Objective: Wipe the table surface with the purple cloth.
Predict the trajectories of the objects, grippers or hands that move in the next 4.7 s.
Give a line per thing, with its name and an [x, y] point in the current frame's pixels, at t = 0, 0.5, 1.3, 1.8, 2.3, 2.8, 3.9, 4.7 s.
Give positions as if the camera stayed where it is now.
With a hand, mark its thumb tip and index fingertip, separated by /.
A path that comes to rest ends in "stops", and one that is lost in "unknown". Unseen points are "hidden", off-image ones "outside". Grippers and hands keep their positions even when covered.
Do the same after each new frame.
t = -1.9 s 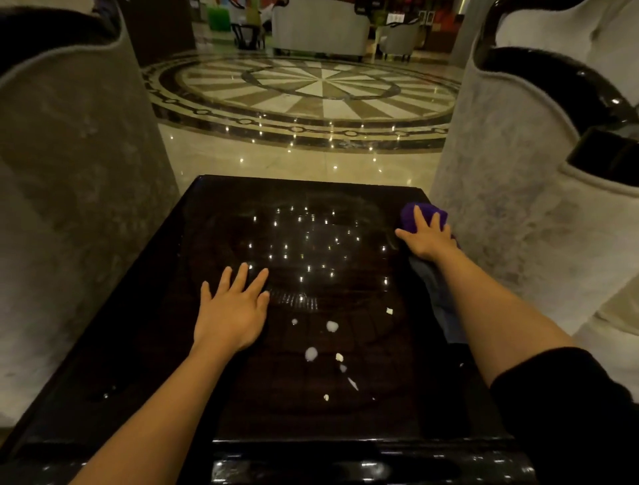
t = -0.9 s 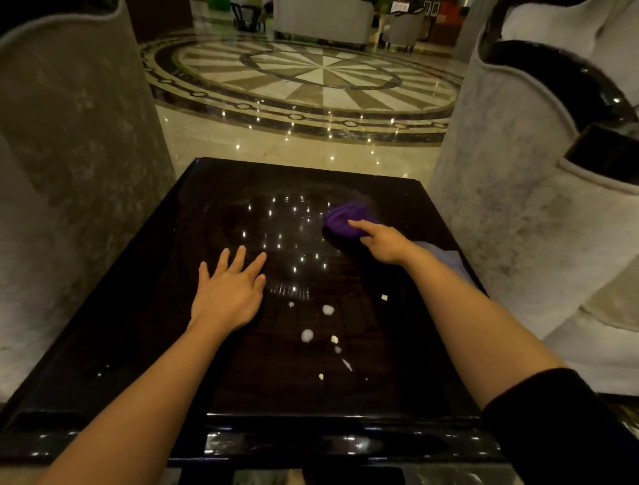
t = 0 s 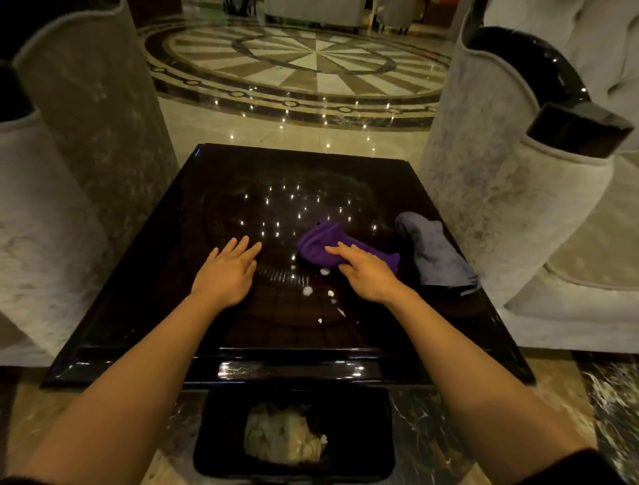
purple cloth: [337, 248] [319, 259] [312, 330] [298, 400] [363, 224] [347, 222] [297, 282] [282, 332]
left hand: [253, 259]/[256, 238] [245, 269]/[248, 247] stops
right hand: [338, 263]/[324, 244] [321, 272]/[304, 260] [321, 343]/[297, 328] [332, 379]/[302, 372] [385, 220]/[369, 198] [355, 234]/[354, 204] [290, 302]/[277, 271] [296, 318]/[281, 308]

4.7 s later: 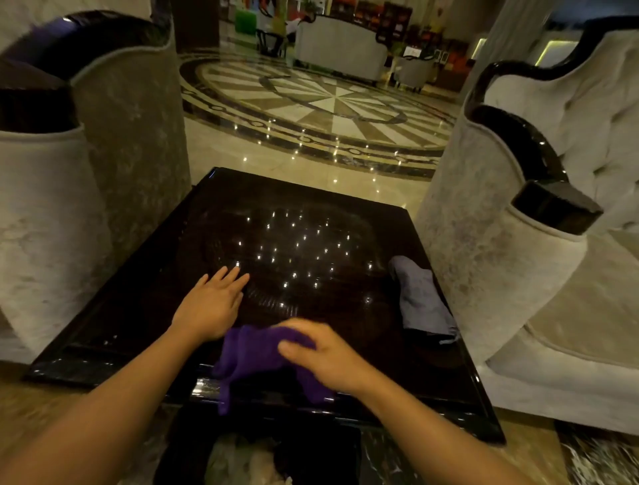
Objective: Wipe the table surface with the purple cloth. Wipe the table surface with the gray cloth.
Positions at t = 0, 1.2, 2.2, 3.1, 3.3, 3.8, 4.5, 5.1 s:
purple cloth: [265, 358] [379, 215] [375, 247] stops
gray cloth: [423, 300] [423, 300] [423, 300] [396, 297] [391, 299] [358, 313] [290, 351] [255, 369]
right hand: [280, 346]/[267, 335] [397, 208]/[403, 204] [384, 259]/[398, 235] [388, 276]/[401, 261] [375, 277]/[385, 259] [332, 285]/[337, 262] [252, 345]/[251, 305] [249, 332]/[234, 297]

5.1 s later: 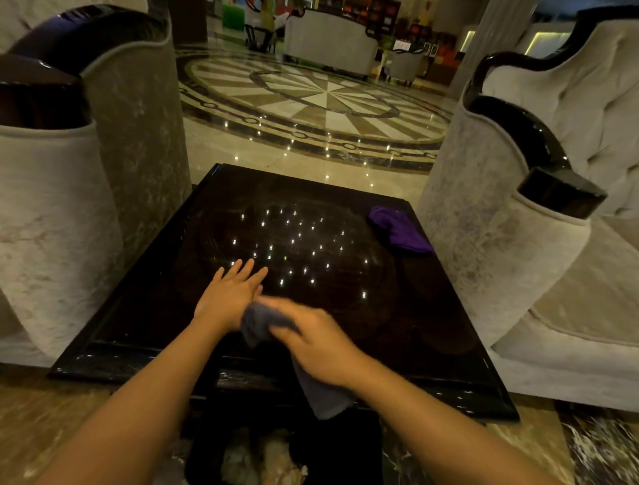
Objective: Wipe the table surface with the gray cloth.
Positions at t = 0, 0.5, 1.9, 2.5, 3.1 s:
gray cloth: [295, 352] [379, 252] [318, 322] [276, 350] [406, 250]
right hand: [272, 321]/[255, 288] [361, 230]/[355, 204] [279, 332]/[274, 302] [278, 346]/[261, 331] [399, 232]/[412, 211]

